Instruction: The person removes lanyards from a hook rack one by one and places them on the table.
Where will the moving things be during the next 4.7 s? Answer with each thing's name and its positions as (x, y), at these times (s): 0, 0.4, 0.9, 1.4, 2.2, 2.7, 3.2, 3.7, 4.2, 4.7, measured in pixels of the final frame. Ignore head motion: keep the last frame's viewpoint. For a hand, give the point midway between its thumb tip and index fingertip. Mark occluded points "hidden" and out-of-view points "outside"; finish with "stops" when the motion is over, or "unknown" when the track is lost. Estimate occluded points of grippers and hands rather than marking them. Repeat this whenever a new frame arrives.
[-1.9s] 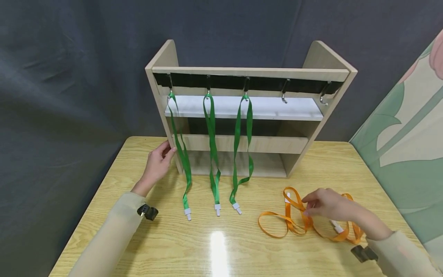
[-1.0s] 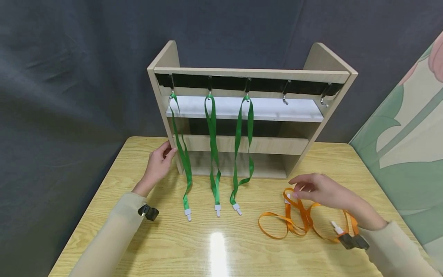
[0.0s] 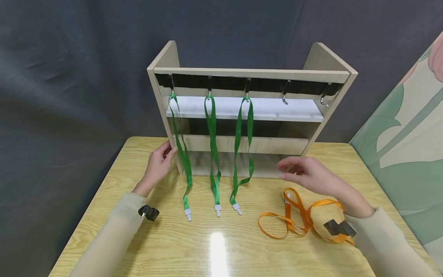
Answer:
green lanyard with white clip: (237, 146) (237, 146) (237, 146) (237, 146) (237, 146) (237, 146) (239, 147) (239, 146) (245, 140) (253, 132)
right hand: (283, 172) (273, 151) (263, 126) (257, 110) (253, 103) (254, 102) (255, 101) (256, 99) (263, 92) (275, 80)

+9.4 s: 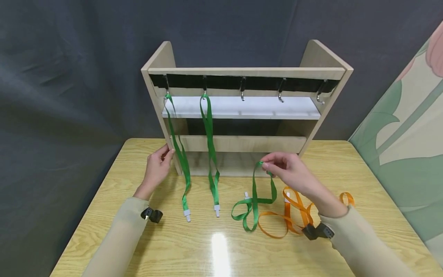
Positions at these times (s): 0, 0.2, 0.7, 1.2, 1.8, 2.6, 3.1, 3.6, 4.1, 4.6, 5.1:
green lanyard with white clip: (255, 202) (254, 202) (252, 202) (250, 204) (248, 207) (246, 210) (245, 211) (248, 208) stops
right hand: (267, 166) (262, 165) (254, 178) (253, 183) (249, 194) (247, 203) (247, 205) (244, 194) (228, 155) (216, 128) (211, 108)

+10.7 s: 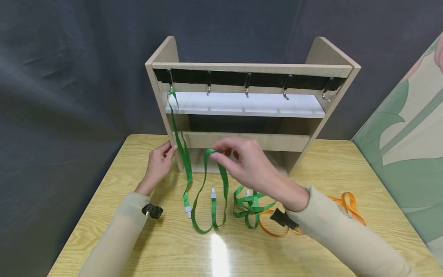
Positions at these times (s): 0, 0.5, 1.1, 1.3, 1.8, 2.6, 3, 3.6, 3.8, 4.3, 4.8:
right hand: (215, 156) (221, 151) (226, 144) (226, 145) (223, 147) (223, 179) (226, 193) (226, 207) (225, 209) (226, 214) (231, 206)

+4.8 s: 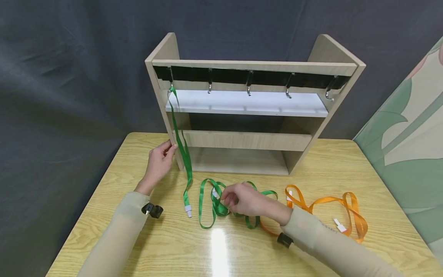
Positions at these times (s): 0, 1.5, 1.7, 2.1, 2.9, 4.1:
right hand: (232, 205) (218, 132) (209, 125) (192, 117) (177, 103) (172, 101)

